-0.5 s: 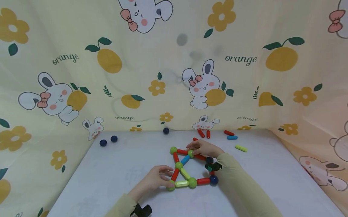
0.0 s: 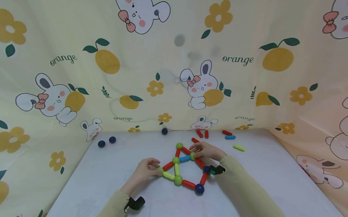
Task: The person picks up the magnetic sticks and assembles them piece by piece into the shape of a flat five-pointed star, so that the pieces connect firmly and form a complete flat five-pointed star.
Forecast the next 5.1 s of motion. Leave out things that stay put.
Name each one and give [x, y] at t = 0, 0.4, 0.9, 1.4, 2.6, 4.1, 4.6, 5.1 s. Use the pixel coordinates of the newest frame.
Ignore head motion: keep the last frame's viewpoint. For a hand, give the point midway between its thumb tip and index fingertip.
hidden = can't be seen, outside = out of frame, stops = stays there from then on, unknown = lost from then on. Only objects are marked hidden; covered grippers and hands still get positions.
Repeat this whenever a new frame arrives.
magnetic stick and ball star assembly: [184, 169] [180, 169] [178, 168] [177, 168] [176, 169] stops
red magnetic stick: [195, 140] [195, 140] [195, 140] [196, 141] [195, 145] [198, 163] stops
left hand: [164, 167] [159, 159] [158, 155] [157, 155] [155, 158] [153, 162] stops
right hand: [194, 153] [194, 156] [198, 154] [200, 142] [199, 145] [206, 158] [239, 148] [244, 150]

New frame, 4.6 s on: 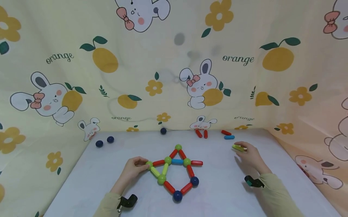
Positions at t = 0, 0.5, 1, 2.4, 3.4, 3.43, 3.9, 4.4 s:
red magnetic stick: [197, 163] [197, 163] [197, 163] [197, 163] [197, 163] [197, 163] [197, 163] [187, 149]
lime green magnetic stick: [238, 148] [237, 148] [234, 148] [206, 176] [202, 175] [202, 175] [204, 172] [198, 154]
left hand: [153, 163] [152, 163] [152, 163] [152, 163] [153, 162] [153, 161] [156, 157] [163, 167]
right hand: [238, 148] [243, 150] [238, 149] [209, 174] [208, 169] [208, 171] [200, 179] [205, 160]

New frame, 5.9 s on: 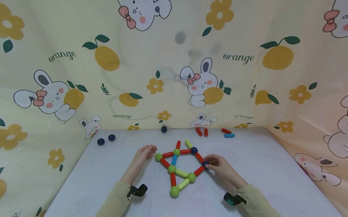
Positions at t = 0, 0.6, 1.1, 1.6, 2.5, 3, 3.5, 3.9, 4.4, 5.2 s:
magnetic stick and ball star assembly: [184, 164] [189, 165] [193, 165] stops
red magnetic stick: [178, 145] [175, 148] [174, 153] stops
lime green magnetic stick: [189, 144] [184, 144] [182, 146] stops
dark blue magnetic ball: [164, 129] [164, 129] [164, 129] [164, 129] [164, 130] [171, 136] [169, 137] [168, 141] [171, 145] [171, 146]
left hand: [157, 147] [161, 156] [165, 159] [165, 135] [169, 130] [175, 134] [173, 135] [172, 139] [174, 142] [173, 143]
right hand: [207, 162] [212, 155] [211, 152] [211, 152] [211, 153] [211, 152] [211, 153] [211, 152] [211, 153] [208, 146]

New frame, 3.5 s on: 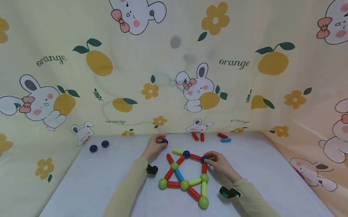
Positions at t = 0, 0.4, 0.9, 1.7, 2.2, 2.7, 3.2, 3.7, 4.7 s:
dark blue magnetic ball: [165, 142] [164, 147] [167, 151] [166, 152] [167, 152] [168, 151] stops
left hand: [169, 140] [168, 144] [170, 147] [169, 148] [169, 149] [170, 148] [171, 149] [172, 149] [171, 168]
right hand: [208, 158] [207, 158] [208, 158] [205, 151] [189, 146] [185, 149] [186, 149] [185, 150] [190, 150]

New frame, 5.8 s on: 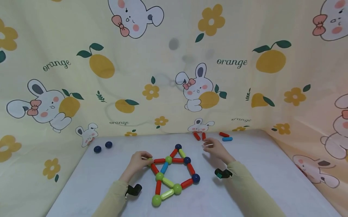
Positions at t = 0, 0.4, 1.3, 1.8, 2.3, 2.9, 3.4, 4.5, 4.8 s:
red magnetic stick: [197, 136] [197, 136] [195, 139] [196, 145] [197, 156] [196, 161] stops
right hand: [206, 144] [204, 137] [196, 139] [197, 145] [199, 156] [197, 161] [198, 159] [207, 137] [205, 138]

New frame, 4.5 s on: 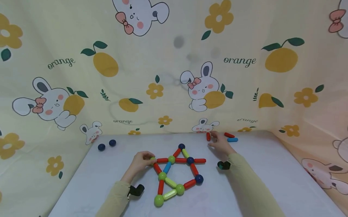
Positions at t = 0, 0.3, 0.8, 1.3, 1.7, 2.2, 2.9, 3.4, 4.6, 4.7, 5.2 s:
magnetic stick and ball star assembly: [178, 173] [179, 173] [178, 173] [178, 173] [178, 173] [179, 173] [179, 173] [179, 173] [185, 165] [185, 165] [188, 166]
red magnetic stick: [177, 153] [177, 153] [177, 153] [177, 153] [177, 153] [177, 153] [177, 153] [177, 153] [167, 155] [167, 155] [168, 160]
lime green magnetic stick: [186, 154] [186, 154] [186, 154] [186, 154] [186, 154] [186, 154] [186, 154] [186, 154] [173, 149] [173, 149] [172, 152]
dark blue magnetic ball: [182, 146] [182, 146] [182, 146] [182, 146] [182, 146] [182, 146] [182, 146] [182, 146] [164, 148] [164, 148] [164, 153]
red magnetic stick: [200, 161] [200, 161] [200, 161] [200, 161] [200, 161] [200, 161] [200, 161] [200, 161] [185, 143] stops
red magnetic stick: [208, 137] [206, 138] [204, 142] [206, 148] [210, 163] [207, 174] [207, 173] [207, 173] [197, 146] stops
left hand: [159, 158] [159, 158] [159, 158] [159, 158] [159, 158] [159, 158] [159, 158] [159, 157] [166, 175] [166, 174] [171, 175]
right hand: [212, 138] [209, 138] [205, 143] [207, 147] [212, 163] [209, 173] [209, 169] [210, 179] [208, 151] [209, 154] [211, 177]

